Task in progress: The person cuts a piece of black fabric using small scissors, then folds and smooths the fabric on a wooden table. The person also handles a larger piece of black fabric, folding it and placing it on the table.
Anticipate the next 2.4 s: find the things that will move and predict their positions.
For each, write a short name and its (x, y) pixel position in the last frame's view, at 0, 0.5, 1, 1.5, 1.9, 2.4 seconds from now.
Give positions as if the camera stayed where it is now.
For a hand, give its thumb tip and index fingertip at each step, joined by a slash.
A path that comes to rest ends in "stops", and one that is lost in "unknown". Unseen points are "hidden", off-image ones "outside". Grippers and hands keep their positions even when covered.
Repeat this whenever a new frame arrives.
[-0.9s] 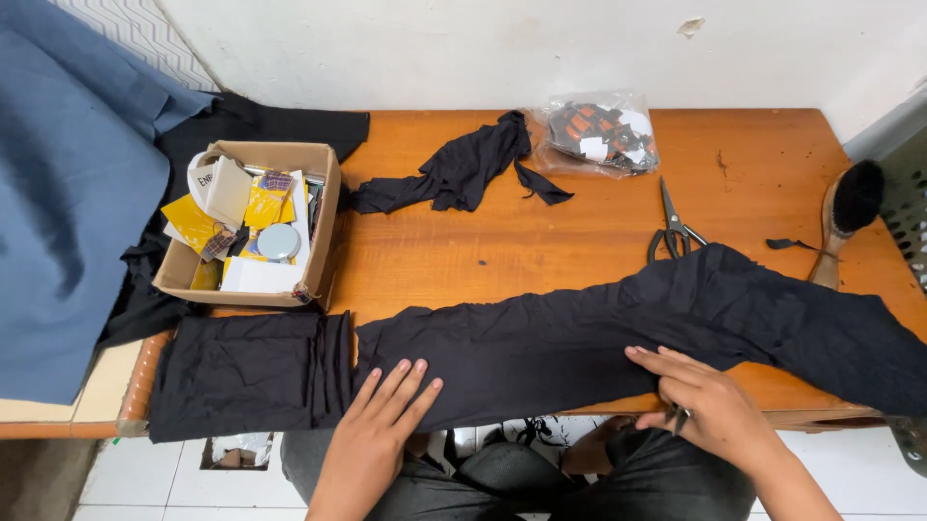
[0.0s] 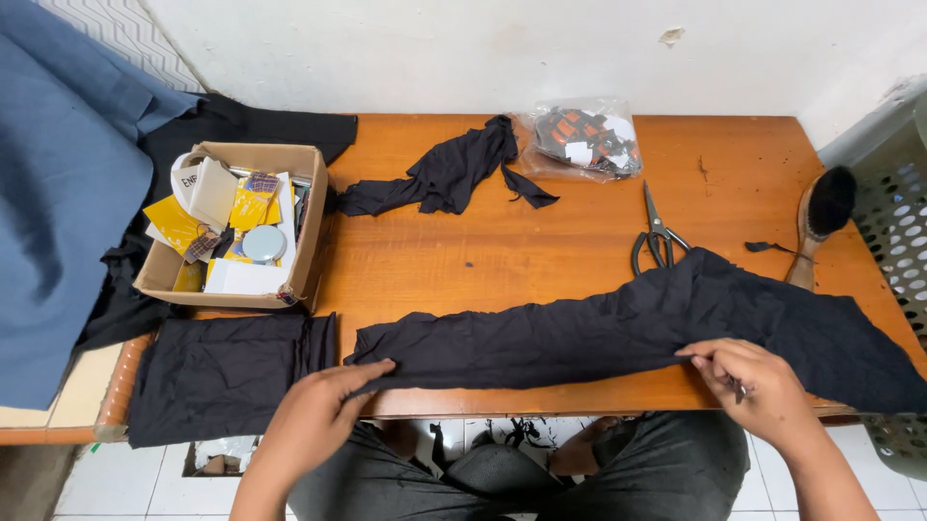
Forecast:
long black fabric piece: (616, 333) (615, 309) (616, 314) (627, 333) stops
small thread snips: (740, 389) (666, 287) (669, 340) (784, 350) (782, 256) (775, 259)
left hand: (364, 392)/(394, 366) (380, 333)/(368, 282) (496, 385)/(494, 319) (490, 393)/(493, 327) (488, 394)/(487, 318) (470, 383)/(472, 341)
right hand: (698, 363)/(737, 387) (650, 273)/(671, 290) (647, 328)/(641, 318) (743, 349)/(786, 358) (777, 266)/(798, 269) (724, 383)/(714, 333)

